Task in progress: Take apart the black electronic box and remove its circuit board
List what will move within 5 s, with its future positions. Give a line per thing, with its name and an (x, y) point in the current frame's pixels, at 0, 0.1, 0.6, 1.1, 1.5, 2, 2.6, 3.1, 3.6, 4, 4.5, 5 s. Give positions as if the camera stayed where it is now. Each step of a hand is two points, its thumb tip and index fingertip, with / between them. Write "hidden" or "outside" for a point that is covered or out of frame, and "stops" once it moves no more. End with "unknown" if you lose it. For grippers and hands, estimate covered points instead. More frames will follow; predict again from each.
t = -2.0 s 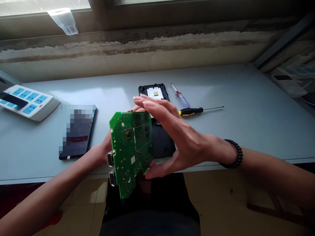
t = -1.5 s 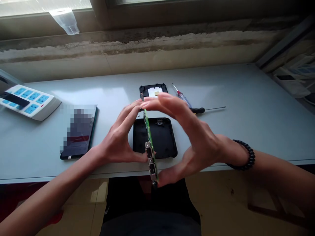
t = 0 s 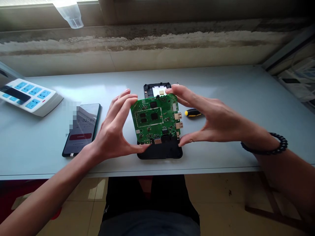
green circuit board: (157, 120) (157, 120) (156, 119) (156, 120) (159, 123) (160, 122) (159, 121) (158, 120) (157, 121) (155, 120) (149, 114) (119, 103)
left hand: (149, 141)/(147, 102) (149, 141)/(146, 101) (148, 139)/(144, 100) (148, 138)/(145, 101) (149, 145)/(148, 103) (149, 146)/(147, 103) (151, 155)/(144, 101) (150, 152)/(142, 100) (150, 148)/(146, 102) (145, 143)/(143, 92) (141, 140)/(137, 96) (116, 124)/(111, 97)
right hand: (181, 147)/(174, 84) (180, 145)/(172, 84) (178, 146)/(169, 86) (174, 141)/(165, 92) (177, 144)/(166, 93) (178, 150)/(166, 90) (179, 149)/(167, 88) (176, 146)/(164, 90) (175, 147)/(162, 92) (171, 144)/(161, 92) (172, 143)/(165, 84) (189, 95)/(187, 78)

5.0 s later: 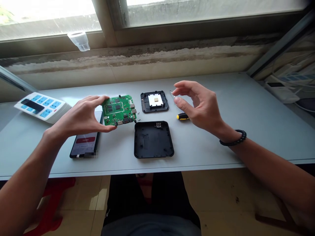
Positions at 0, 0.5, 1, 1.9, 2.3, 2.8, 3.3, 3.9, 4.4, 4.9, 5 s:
green circuit board: (119, 110) (119, 103) (125, 103) (128, 104) stops
black and yellow screwdriver: (186, 116) (186, 116) (186, 116) (186, 116) (186, 116) (186, 116) (192, 115) (215, 98) (224, 80) (222, 81) (218, 83)
left hand: (117, 128)/(113, 105) (116, 117)/(112, 100) (120, 115)/(120, 96) (124, 116)/(125, 95) (125, 115)/(123, 88) (149, 117)/(145, 87) (150, 116)/(149, 87) (151, 116)/(148, 90) (149, 114)/(150, 89) (152, 117)/(153, 92) (152, 119)/(153, 93)
right hand: (175, 102)/(173, 88) (175, 99)/(175, 88) (176, 100)/(174, 89) (173, 102)/(171, 90) (175, 98)/(172, 91) (177, 120)/(180, 117) (183, 122)/(181, 120) (206, 87)/(213, 89) (225, 61)/(224, 69) (222, 62)/(217, 69) (216, 65)/(212, 71)

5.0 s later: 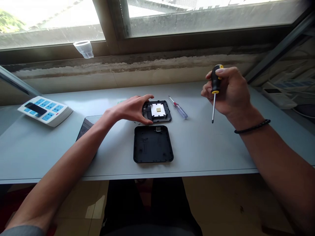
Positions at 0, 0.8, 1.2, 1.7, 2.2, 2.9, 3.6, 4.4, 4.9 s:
black cover with metal plate: (157, 111) (157, 112) (157, 112) (157, 112) (157, 112) (157, 112) (157, 113) (164, 135) (165, 136)
black plastic box shell: (153, 144) (153, 144) (153, 144) (134, 144) (123, 138) (122, 134) (123, 129) stops
black and yellow screwdriver: (216, 89) (206, 94) (206, 93) (205, 95) (203, 96) (206, 94) (205, 95) (203, 97) (191, 108)
left hand: (152, 123)/(153, 98) (154, 119)/(150, 94) (156, 167)/(148, 120) (128, 160)/(129, 122) (117, 157)/(115, 119) (122, 151)/(121, 111) (160, 126)/(157, 99) (165, 149)/(166, 115) (164, 151)/(165, 117)
right hand: (213, 73)/(210, 78) (204, 80)/(199, 81) (204, 80)/(200, 81) (202, 81)/(197, 83) (199, 82)/(196, 84) (203, 79)/(200, 81) (203, 79)/(200, 82) (200, 80)/(196, 85) (186, 92)/(190, 93)

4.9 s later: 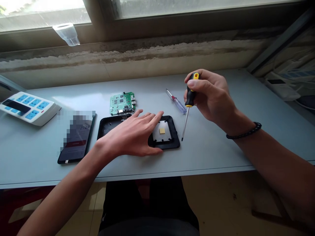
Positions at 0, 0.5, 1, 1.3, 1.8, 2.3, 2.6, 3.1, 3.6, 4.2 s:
black and yellow screwdriver: (190, 102) (181, 103) (186, 102) (188, 109) (185, 110) (186, 111) (187, 112) (187, 112) (187, 112) (185, 115)
left hand: (161, 149)/(162, 112) (158, 155)/(155, 110) (163, 145)/(163, 114) (162, 151)/(161, 117) (160, 152)/(160, 117) (158, 149)/(159, 118) (159, 149)/(159, 119) stops
right hand: (185, 83)/(189, 85) (173, 91)/(185, 85) (178, 89)/(185, 87) (181, 96)/(188, 94) (178, 95)/(187, 95) (181, 100)/(187, 97) (183, 99)/(185, 97) (185, 100)/(186, 96) (185, 105)/(185, 100) (179, 116)/(181, 98)

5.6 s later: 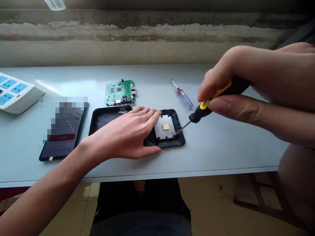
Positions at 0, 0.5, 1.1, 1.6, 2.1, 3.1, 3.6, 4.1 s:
black and yellow screwdriver: hidden (201, 109) (205, 109) (205, 111) (208, 112) (213, 114) hidden hidden

